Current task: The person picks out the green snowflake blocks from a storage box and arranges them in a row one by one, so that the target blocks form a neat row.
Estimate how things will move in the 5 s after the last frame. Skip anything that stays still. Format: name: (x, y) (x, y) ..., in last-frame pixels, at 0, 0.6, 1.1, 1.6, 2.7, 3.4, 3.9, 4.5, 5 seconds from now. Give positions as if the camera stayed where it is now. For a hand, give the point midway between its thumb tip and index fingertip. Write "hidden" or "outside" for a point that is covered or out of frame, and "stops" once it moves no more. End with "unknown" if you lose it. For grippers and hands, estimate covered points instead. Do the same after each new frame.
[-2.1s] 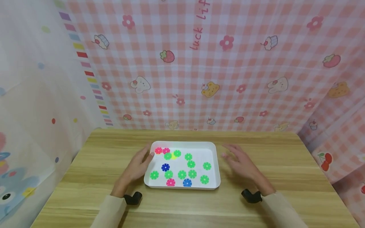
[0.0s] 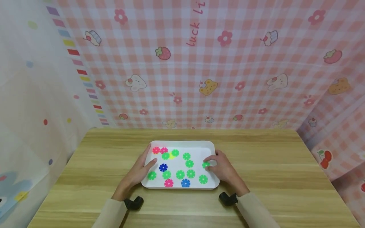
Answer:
green snowflake block: (206, 165) (208, 166) (208, 167) (206, 166) (227, 151) (224, 148) stops
right hand: (203, 163) (205, 163) (205, 163) (205, 161) (226, 146) (222, 144) stops

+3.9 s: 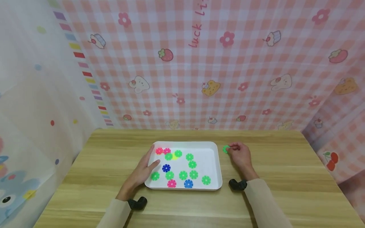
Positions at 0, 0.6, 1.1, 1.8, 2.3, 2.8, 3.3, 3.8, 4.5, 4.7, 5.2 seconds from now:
right hand: (225, 146) (226, 146) (226, 146) (219, 148) (207, 159) (202, 171) (203, 177) (205, 178) (206, 176) (206, 175) (207, 172)

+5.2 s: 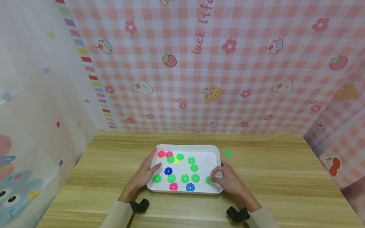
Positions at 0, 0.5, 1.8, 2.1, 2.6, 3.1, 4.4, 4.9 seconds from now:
green snowflake block: (209, 181) (218, 164) (239, 151) (238, 152) stops
right hand: (209, 175) (217, 160) (237, 148) (236, 148) (235, 149) (235, 151) (232, 146) (205, 153)

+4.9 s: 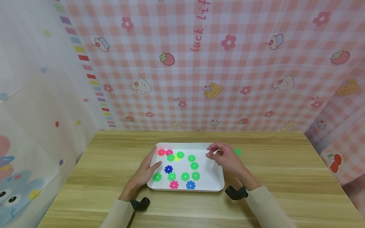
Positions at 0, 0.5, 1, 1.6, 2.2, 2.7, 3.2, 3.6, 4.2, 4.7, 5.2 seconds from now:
green snowflake block: (196, 176) (196, 176) (195, 175) (195, 175) (196, 176) (196, 175) (195, 168) (207, 160) (235, 148) (244, 148) (247, 151)
right hand: (205, 151) (193, 169) (193, 173) (194, 174) (194, 173) (194, 171) (194, 165) (205, 156) (232, 144) (241, 144) (244, 147)

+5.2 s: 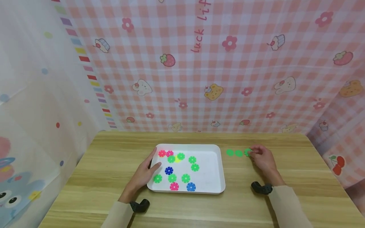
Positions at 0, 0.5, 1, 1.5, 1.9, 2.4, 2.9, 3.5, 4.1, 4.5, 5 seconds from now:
right hand: (245, 149) (245, 149) (245, 149) (245, 148) (245, 148) (228, 145) (204, 150) (193, 164) stops

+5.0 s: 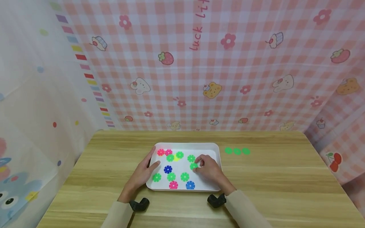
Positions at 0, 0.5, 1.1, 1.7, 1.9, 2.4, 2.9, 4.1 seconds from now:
green snowflake block: (194, 166) (194, 165) (195, 164) (199, 159) (204, 157) (222, 151) (245, 145) (254, 150)
right hand: (193, 164) (194, 164) (194, 161) (198, 156) (203, 154) (221, 147) (241, 142) (251, 148)

